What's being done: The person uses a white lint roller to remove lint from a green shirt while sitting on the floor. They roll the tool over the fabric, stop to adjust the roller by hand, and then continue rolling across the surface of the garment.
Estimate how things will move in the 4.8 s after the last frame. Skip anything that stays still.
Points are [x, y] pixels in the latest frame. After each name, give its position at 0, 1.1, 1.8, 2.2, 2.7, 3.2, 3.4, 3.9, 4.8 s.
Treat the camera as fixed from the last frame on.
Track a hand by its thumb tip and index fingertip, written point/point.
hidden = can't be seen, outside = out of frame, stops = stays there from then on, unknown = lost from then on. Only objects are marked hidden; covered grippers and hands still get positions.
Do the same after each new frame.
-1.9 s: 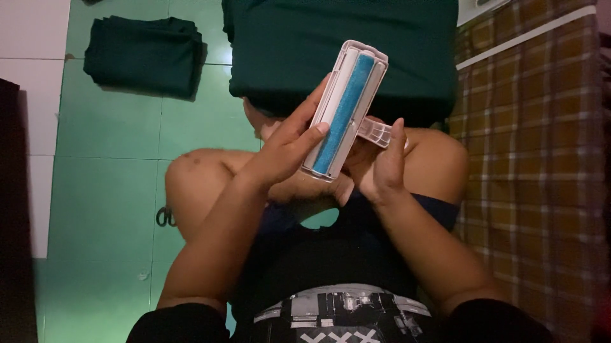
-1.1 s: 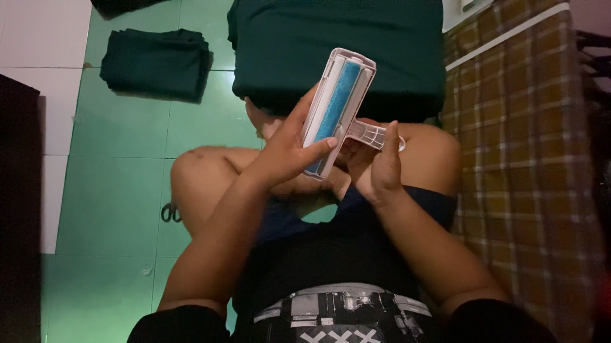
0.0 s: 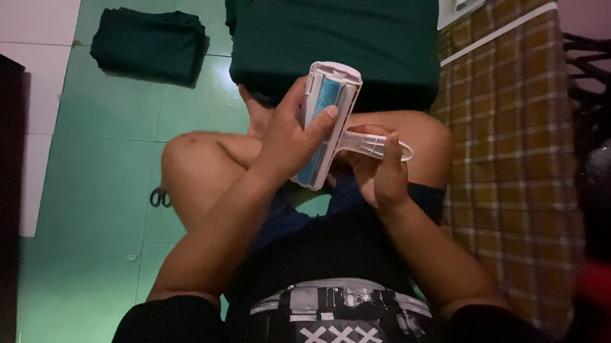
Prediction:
white lint roller: [327, 128] [320, 132] [321, 133] [329, 134] [412, 97] [329, 77] [343, 26] [390, 62] [361, 41]
left hand: [332, 109]/[330, 82] [302, 102]/[316, 83] [342, 135]/[315, 81] [320, 121]/[320, 80] [380, 133]/[410, 64] [306, 91]/[319, 48] [294, 78]/[298, 41] [316, 145]/[316, 140] [299, 40]/[295, 8]
right hand: [403, 134]/[361, 128] [392, 137]/[351, 133] [392, 131]/[359, 132] [395, 127]/[361, 131] [444, 82]/[422, 81] [373, 55]/[362, 57] [375, 18]/[372, 17] [405, 53]/[404, 52] [397, 27]/[398, 29]

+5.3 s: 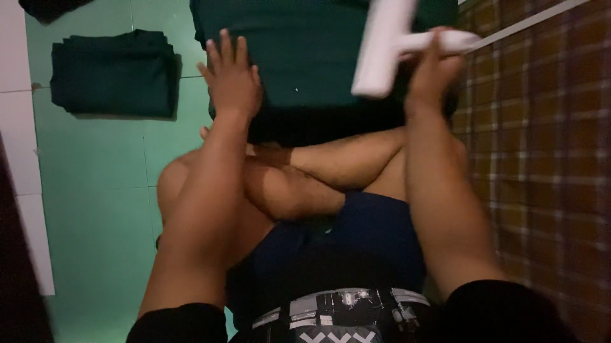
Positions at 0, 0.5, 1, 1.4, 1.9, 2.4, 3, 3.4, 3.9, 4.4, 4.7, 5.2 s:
white lint roller: [388, 42] [383, 51] [422, 24] [440, 23] [459, 23] [419, 47] [281, 52] [246, 26] [150, 89] [148, 102] stops
large dark green shirt: [325, 50] [325, 50] [325, 50] [325, 50] [325, 50] [325, 50] [325, 50] [325, 50] [325, 50] [325, 50] [298, 74] [313, 81]
left hand: [253, 67]/[242, 37] [246, 74]/[242, 42] [251, 75]/[242, 42] [256, 73]/[245, 42] [259, 74]/[247, 40] [259, 73]/[246, 40] [280, 64]/[284, 56] [235, 33]/[235, 20] [138, 76]/[129, 94] [134, 66]/[121, 65] [200, 76]/[202, 88] [192, 75]/[198, 81]
right hand: [438, 30]/[437, 33] [419, 33]/[422, 31] [484, 21]/[468, 26] [490, 6]/[492, 16] outside [465, 15]/[465, 17] [292, 116]/[279, 102] [323, 94]/[308, 73] [452, 49]/[458, 39] [449, 56]/[450, 66] [457, 59]/[458, 58] [471, 49]/[465, 60]

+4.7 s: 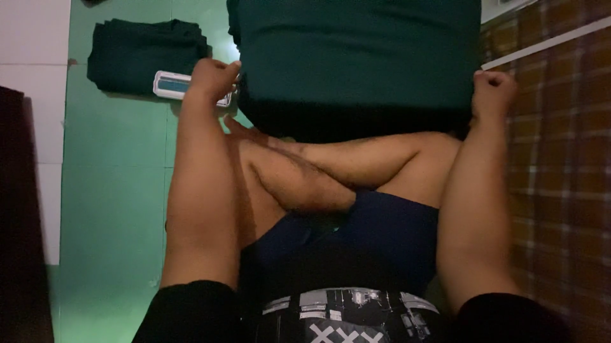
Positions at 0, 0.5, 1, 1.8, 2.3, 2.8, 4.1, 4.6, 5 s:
large dark green shirt: [358, 48] [368, 52] [366, 53] [365, 48] [365, 42] [365, 37] [359, 30] [363, 30] [357, 38]
left hand: [239, 64]/[238, 76] [232, 62]/[235, 68] [238, 66]/[232, 66] [241, 58]/[237, 57] [247, 83]/[244, 90] [238, 68]/[237, 74] outside [279, 90]/[261, 108] [274, 108]/[269, 115]
right hand: [481, 73]/[481, 72] [494, 65]/[488, 75] [469, 77]/[476, 83] [491, 68]/[491, 77] [473, 100]/[474, 100] [482, 93]/[488, 92] outside [476, 49]/[487, 39] [467, 84]/[473, 89]

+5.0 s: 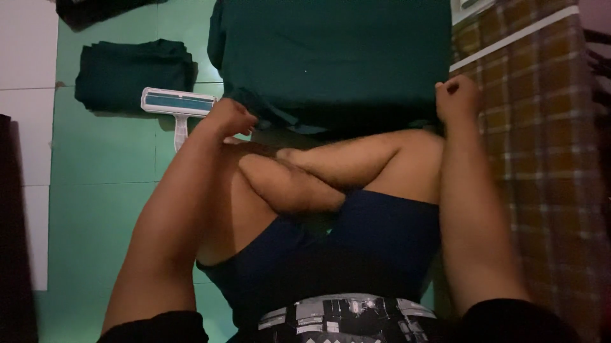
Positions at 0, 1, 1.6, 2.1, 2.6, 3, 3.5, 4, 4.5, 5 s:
white lint roller: [180, 105] [180, 105] [180, 96] outside outside outside outside outside [334, 41] [431, 23]
left hand: [256, 119]/[252, 126] [185, 134]/[153, 129] [184, 125]/[174, 124] [234, 41]/[236, 29] [357, 29]/[360, 21] [291, 33]/[283, 20] [280, 29]/[270, 5] [278, 27]/[271, 6] [269, 32]/[267, 10] [269, 35]/[265, 10]
right hand: [438, 86]/[444, 91] [395, 83]/[408, 52] [392, 81]/[409, 50] [385, 80]/[394, 52] [368, 31]/[360, 33] outside outside outside [352, 25]/[355, 18] [471, 7]/outside

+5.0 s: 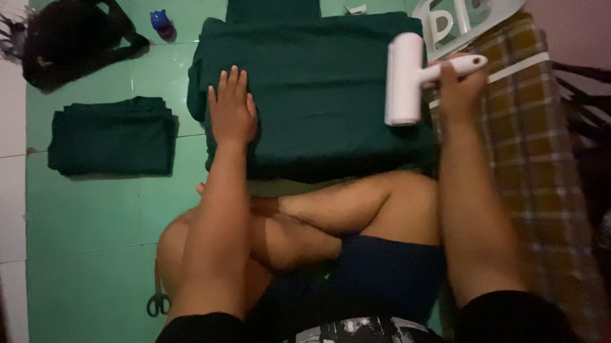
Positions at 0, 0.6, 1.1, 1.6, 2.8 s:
white lint roller: [409, 79] [369, 123] [323, 133] [440, 104] [337, 108]
left hand: [249, 96]/[244, 72] [250, 96]/[244, 74] [294, 114]/[285, 90] [290, 115]/[272, 85] [262, 107]/[250, 81]
right hand: [446, 66]/[458, 57] [402, 107]/[407, 104] [349, 119]/[350, 113] [484, 100]/[491, 100] [364, 86]/[365, 88]

